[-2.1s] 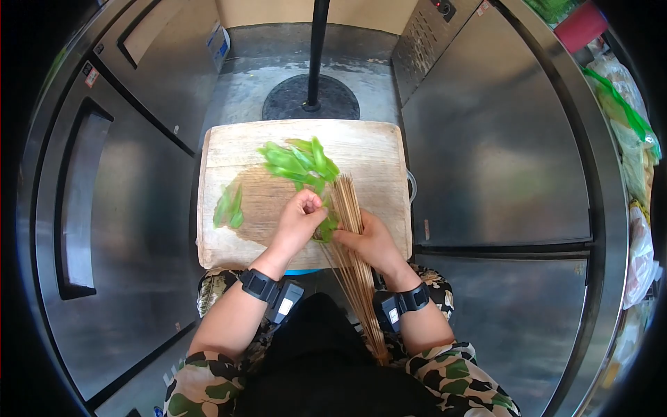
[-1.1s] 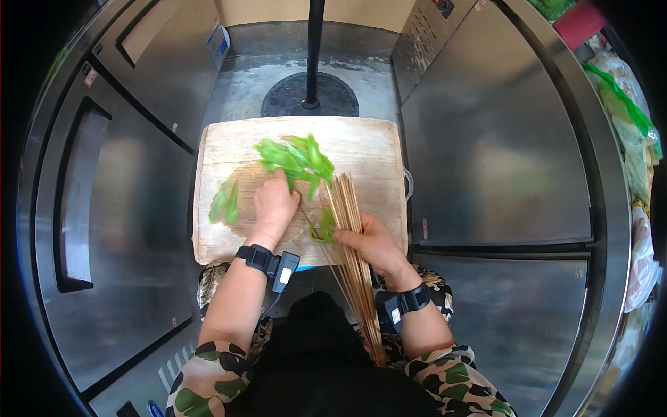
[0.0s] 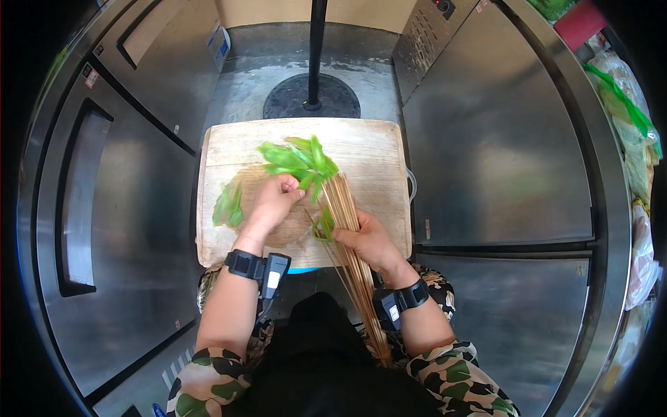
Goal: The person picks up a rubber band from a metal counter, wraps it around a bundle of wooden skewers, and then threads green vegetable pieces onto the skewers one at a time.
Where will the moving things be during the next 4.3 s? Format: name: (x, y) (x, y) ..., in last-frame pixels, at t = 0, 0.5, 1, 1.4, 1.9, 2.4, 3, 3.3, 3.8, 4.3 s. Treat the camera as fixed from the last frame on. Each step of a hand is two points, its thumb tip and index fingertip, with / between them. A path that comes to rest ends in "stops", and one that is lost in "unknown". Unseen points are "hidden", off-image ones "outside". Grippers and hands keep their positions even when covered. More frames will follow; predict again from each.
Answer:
green vegetable slice: (304, 182) (299, 176) (302, 180) (311, 191) (317, 201) (313, 197) (322, 215) (327, 217) (335, 219) (339, 219)
left hand: (302, 195)/(298, 191) (298, 178)/(296, 176) (300, 178)/(299, 167) (306, 184)/(310, 181) (311, 191)/(314, 185) (304, 179)/(307, 174) (319, 199)/(314, 197) (325, 207)/(319, 205) (311, 185)/(311, 173) (315, 197)/(311, 187)
right hand: (333, 232)/(329, 220) (325, 234)/(328, 227) (322, 236)/(325, 232) (323, 236)/(327, 233) (325, 231)/(329, 227) (323, 233)/(327, 229) (328, 232)/(334, 226) (337, 229)/(341, 222) (349, 229)/(346, 225) (352, 229)/(347, 223)

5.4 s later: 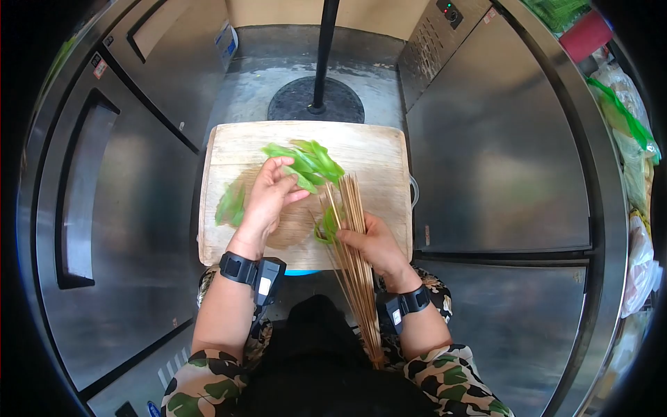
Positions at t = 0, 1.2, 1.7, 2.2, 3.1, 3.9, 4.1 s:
green vegetable slice: (300, 179) (309, 190) (319, 201) (317, 196) (325, 212) (330, 221) (330, 223)
left hand: (296, 178)/(296, 163) (309, 182)/(312, 178) (320, 194)/(321, 194) (306, 179)/(312, 174) (321, 195)/(316, 195) (323, 208)/(325, 204) (291, 183)/(291, 173)

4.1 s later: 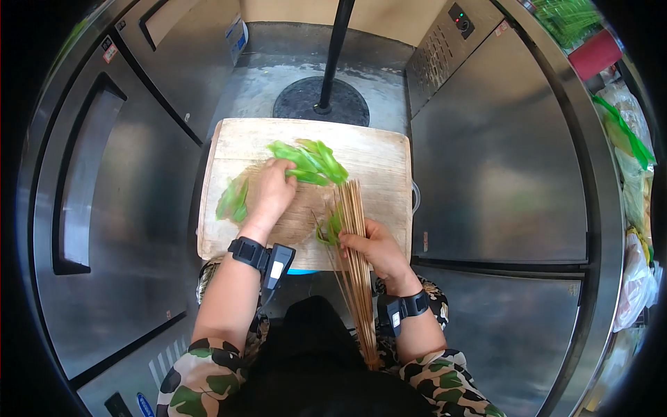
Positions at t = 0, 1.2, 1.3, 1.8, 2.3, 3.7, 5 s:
green vegetable slice: (293, 171) (310, 185) (313, 188) (321, 189) (323, 195) (324, 200) (327, 218)
left hand: (296, 182)/(296, 172) (306, 172)/(311, 168) (310, 175)/(314, 168) (316, 183)/(318, 169) (318, 186)/(323, 183) (315, 184)/(317, 179) (326, 201)/(329, 197)
right hand: (343, 236)/(339, 233) (337, 236)/(339, 232) (336, 236)/(338, 231) (332, 239)/(335, 233) (332, 242)/(334, 236) (332, 237)/(336, 232) (333, 246)/(334, 242)

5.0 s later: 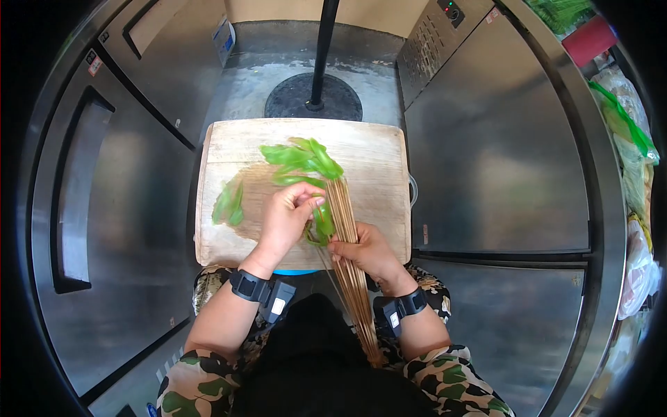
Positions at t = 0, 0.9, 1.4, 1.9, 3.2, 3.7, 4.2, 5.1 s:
green vegetable slice: (323, 218) (330, 230) (329, 220) (332, 217) (325, 226) (320, 224) (320, 223) hidden
green vegetable slice: (297, 180) (297, 180) (297, 180) (297, 180) (298, 179) (302, 177) (307, 169) (314, 190)
left hand: (321, 201)/(323, 196) (329, 219)/(329, 215) (335, 220)/(329, 205) (335, 223)/(330, 204) (294, 190)/(291, 185) (295, 170)/(302, 165) (301, 173)/(306, 165) (308, 180)/(311, 179)
right hand: (331, 246)/(332, 242) (335, 245)/(333, 241) (351, 233)/(351, 231) (350, 232)/(345, 229) (337, 236)/(338, 227) (333, 236)/(334, 228) stops

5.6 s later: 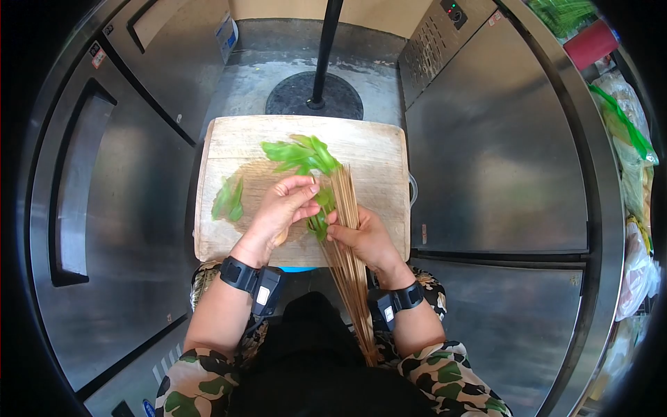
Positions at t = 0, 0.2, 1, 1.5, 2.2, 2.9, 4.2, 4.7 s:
green vegetable slice: (323, 196) (317, 189) (318, 195) (321, 207) (328, 218) (326, 219) (311, 224) (313, 224)
left hand: (313, 185)/(315, 182) (306, 178)/(309, 172) (312, 185)/(308, 182) (318, 199)/(311, 199) (324, 217)/(317, 217) (295, 186)/(289, 179) (303, 174)/(306, 161) (306, 177)/(309, 174)
right hand: (329, 230)/(330, 221) (329, 231)/(329, 223) (327, 232)/(330, 226) (330, 239)/(331, 229) (338, 238)/(336, 223) (337, 235)/(335, 229) (324, 237)/(324, 233) (325, 237)/(325, 232)

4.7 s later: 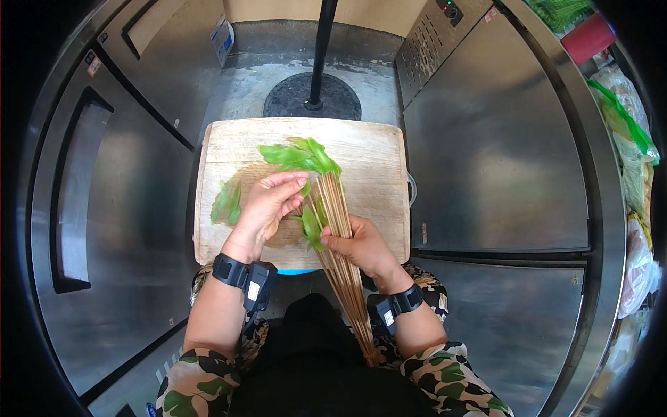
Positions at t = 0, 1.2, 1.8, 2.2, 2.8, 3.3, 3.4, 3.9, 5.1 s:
bundle of wooden skewers: (343, 262) (337, 259) (334, 259) (336, 260) (344, 259) (351, 259) (353, 259) (359, 260) (368, 262)
green vegetable slice: (305, 189) (296, 192) (285, 194) (294, 201) (314, 214) (315, 222) (318, 222) (326, 223) (372, 231)
pile of green vegetable slices: (301, 155) (301, 155) (301, 155) (301, 155) (301, 155) (301, 155) (301, 155) (306, 157) (285, 165)
left hand: (303, 180)/(306, 177) (296, 181)/(299, 173) (292, 171)/(299, 167) (299, 183)/(302, 172) (313, 202)/(306, 201) (315, 212)/(309, 207) (319, 212)/(314, 207) (310, 177)/(312, 164) (308, 156)/(316, 142)
right hand: (323, 240)/(323, 235) (318, 232)/(320, 228) (314, 237)/(316, 233) (315, 237)/(318, 233) (323, 233)/(326, 228) (342, 228)/(342, 223) (345, 226)/(344, 222) (352, 226)/(350, 224) (358, 232)/(352, 224)

